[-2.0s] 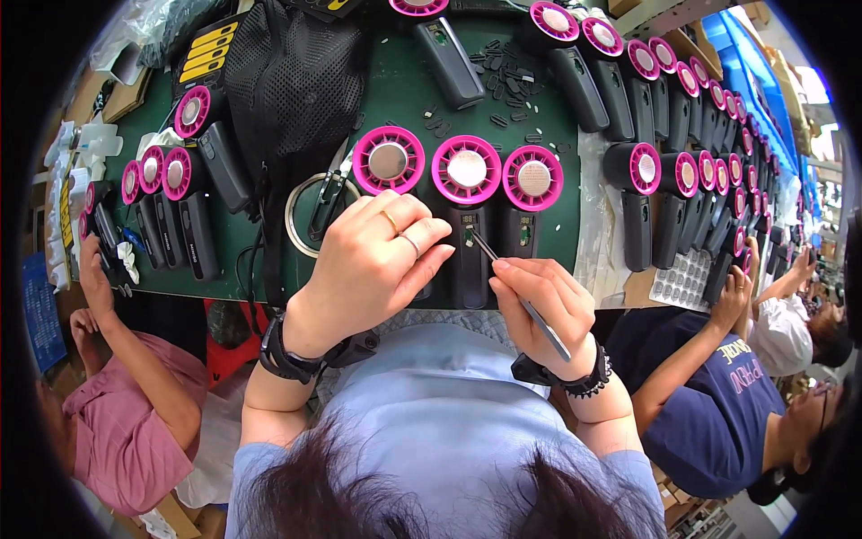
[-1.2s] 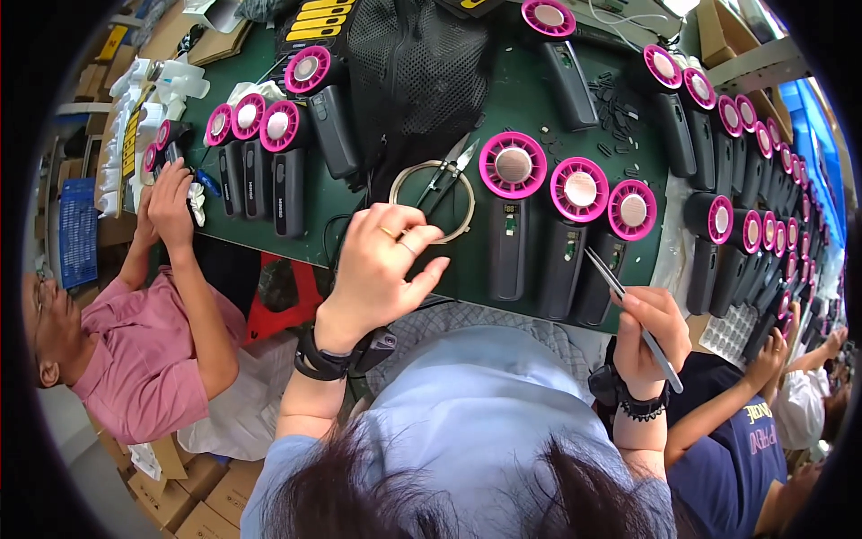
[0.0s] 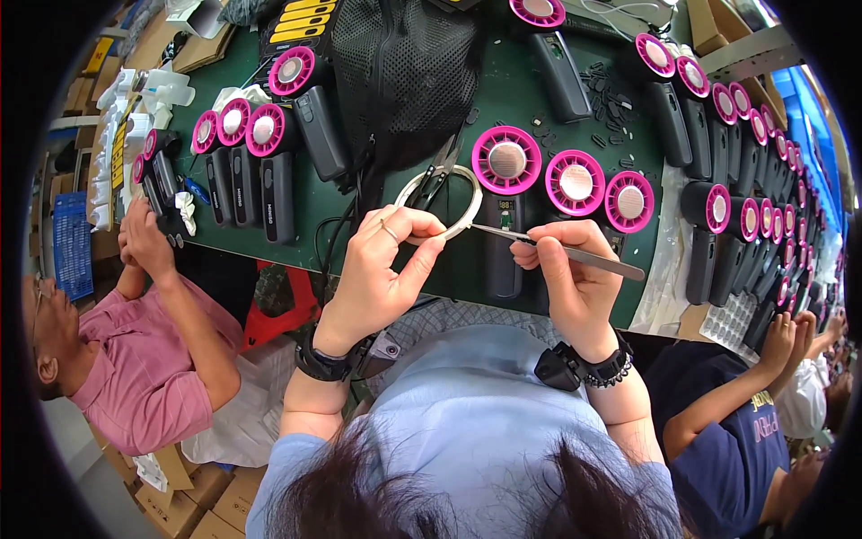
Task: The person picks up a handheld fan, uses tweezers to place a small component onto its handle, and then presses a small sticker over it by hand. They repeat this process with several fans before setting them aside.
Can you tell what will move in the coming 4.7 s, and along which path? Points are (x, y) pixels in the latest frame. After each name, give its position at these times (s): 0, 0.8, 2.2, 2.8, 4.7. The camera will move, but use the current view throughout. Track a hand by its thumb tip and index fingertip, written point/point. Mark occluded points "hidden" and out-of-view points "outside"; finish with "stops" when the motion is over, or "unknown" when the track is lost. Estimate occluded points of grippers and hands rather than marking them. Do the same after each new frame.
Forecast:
metal tweezers: (559, 249) (684, 259) (673, 236) (677, 255) (643, 310)
right hand: (541, 241)/(534, 232) (671, 256)/(676, 246) (650, 245)/(656, 239) (653, 263)/(661, 256) (633, 306)/(638, 302)

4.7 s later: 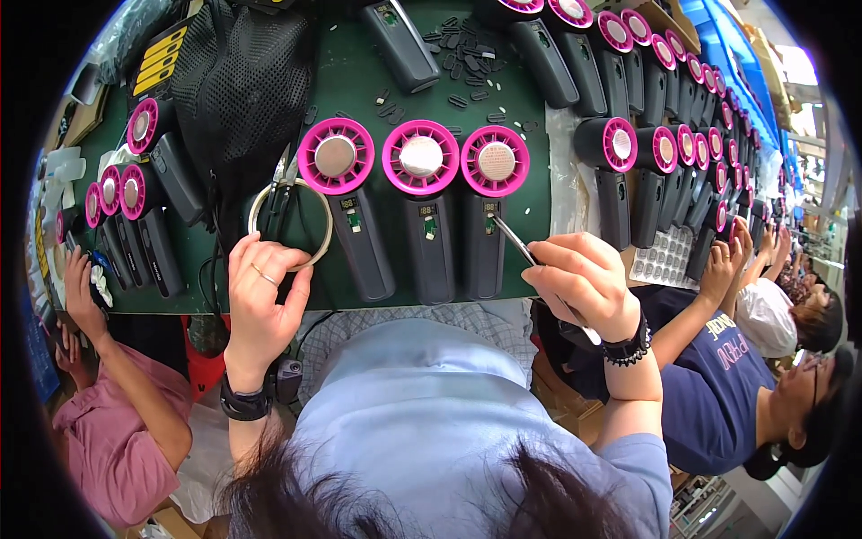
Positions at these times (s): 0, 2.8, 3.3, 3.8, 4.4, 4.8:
metal tweezers: (545, 276) (555, 273) (554, 267) (559, 267) (569, 264) (432, 265)
thin white tape roll: hidden (291, 223) (291, 224) (294, 226) (298, 229) (304, 255)
right hand: (534, 273)/(535, 270) (542, 274)/(545, 268) (539, 268)/(547, 263) (541, 265)/(553, 260) (559, 272)/(572, 265) (415, 281)/(423, 263)

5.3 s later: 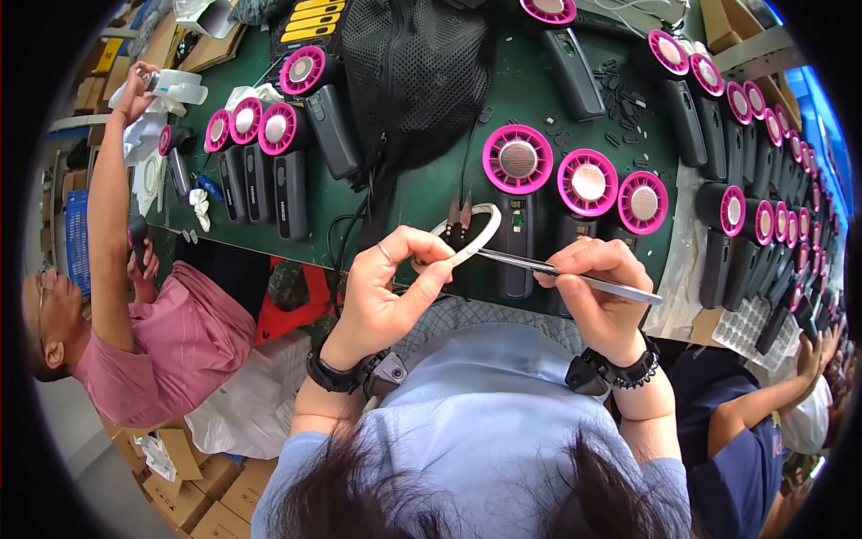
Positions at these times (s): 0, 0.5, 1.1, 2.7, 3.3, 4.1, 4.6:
metal tweezers: (568, 275) (637, 262) (700, 279) (696, 288) (724, 292) (678, 269) (678, 269)
thin white tape roll: (459, 239) (462, 241) (439, 217) hidden (443, 213) (450, 214) (450, 214)
right hand: (550, 278)/(562, 267) (638, 263)/(646, 259) (684, 277)/(691, 273) (669, 292)/(678, 285) (695, 292)/(701, 287) (657, 200)/(651, 169) (689, 211)/(682, 179)

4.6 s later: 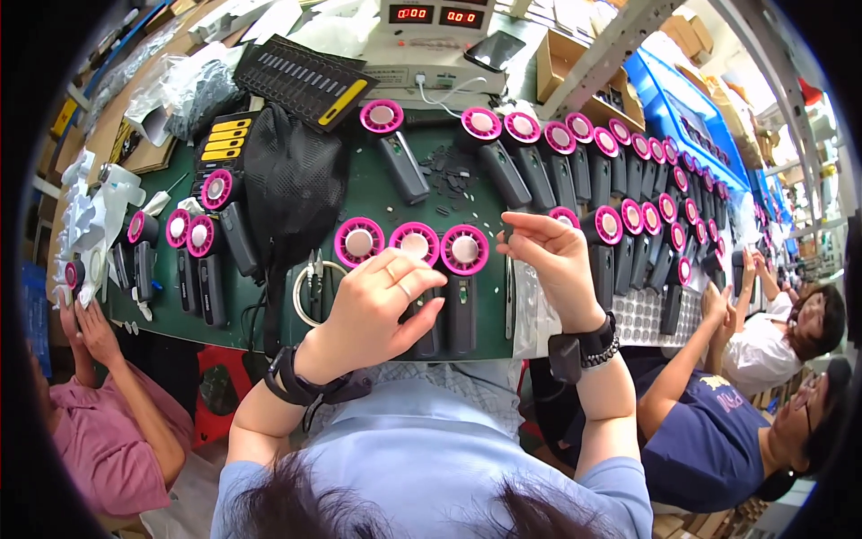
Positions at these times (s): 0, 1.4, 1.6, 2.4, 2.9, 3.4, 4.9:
small black cover sticker: (506, 232) (464, 293) (464, 294) (465, 292) (464, 294) (464, 294) hidden
left hand: (433, 303)/(440, 283) (440, 346)/(455, 320) (441, 344)/(458, 318) (441, 342)/(455, 316) (434, 334)/(455, 301) (432, 330)/(454, 299) (427, 312)/(438, 291)
right hand: (510, 242)/(501, 221) (474, 291)/(469, 286) (473, 292)/(468, 289) (472, 306)/(462, 285) (480, 308)/(477, 284) (470, 303)/(481, 288) (494, 263)/(482, 251)

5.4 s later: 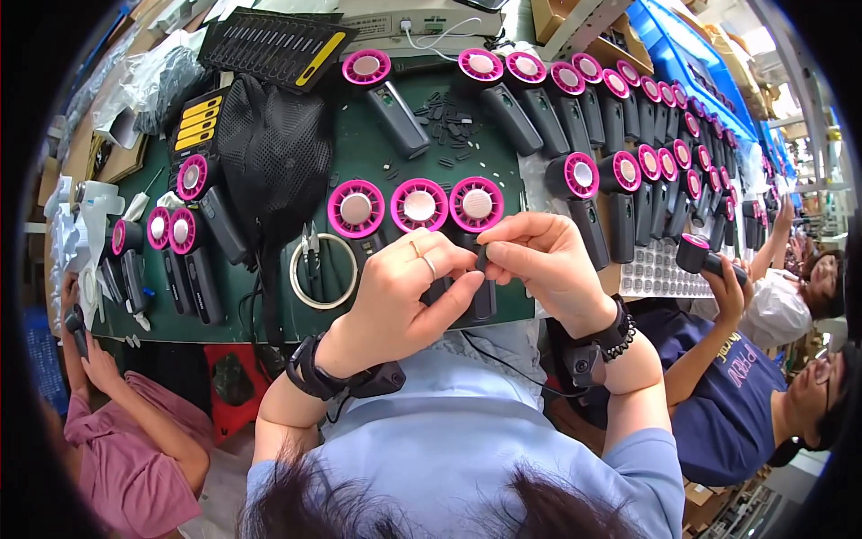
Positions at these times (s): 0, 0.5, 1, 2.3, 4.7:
small black cover sticker: (481, 259) (475, 257) (470, 256) (429, 256) (429, 255)
left hand: (464, 280)/(464, 268) (447, 284)/(443, 279) (415, 306)/(416, 285) (419, 318)/(438, 292) (411, 303)/(421, 271)
right hand: (493, 250)/(480, 238) (465, 291)/(462, 276) (478, 259)/(468, 246) (444, 258)/(441, 254) (459, 266)/(443, 243)

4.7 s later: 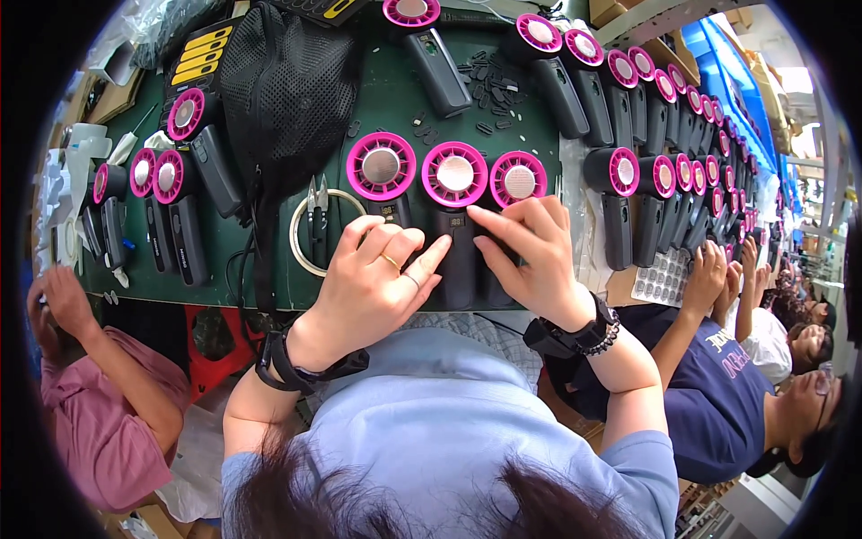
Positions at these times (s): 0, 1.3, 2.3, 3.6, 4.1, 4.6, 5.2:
small black cover sticker: hidden hidden hidden (434, 238) (395, 221) stops
left hand: (426, 278)/(443, 245) (393, 264)/(401, 239) (422, 261)/(423, 229) (398, 289)/(404, 260) (396, 296)/(406, 264) (397, 294)/(407, 265) (391, 290)/(399, 258)
right hand: (483, 244)/(473, 218) (515, 151)/(509, 132) (511, 133)/(514, 119) (446, 243)/(430, 225) (409, 223)/(404, 214) (408, 224)/(401, 217) (434, 244)/(402, 215)

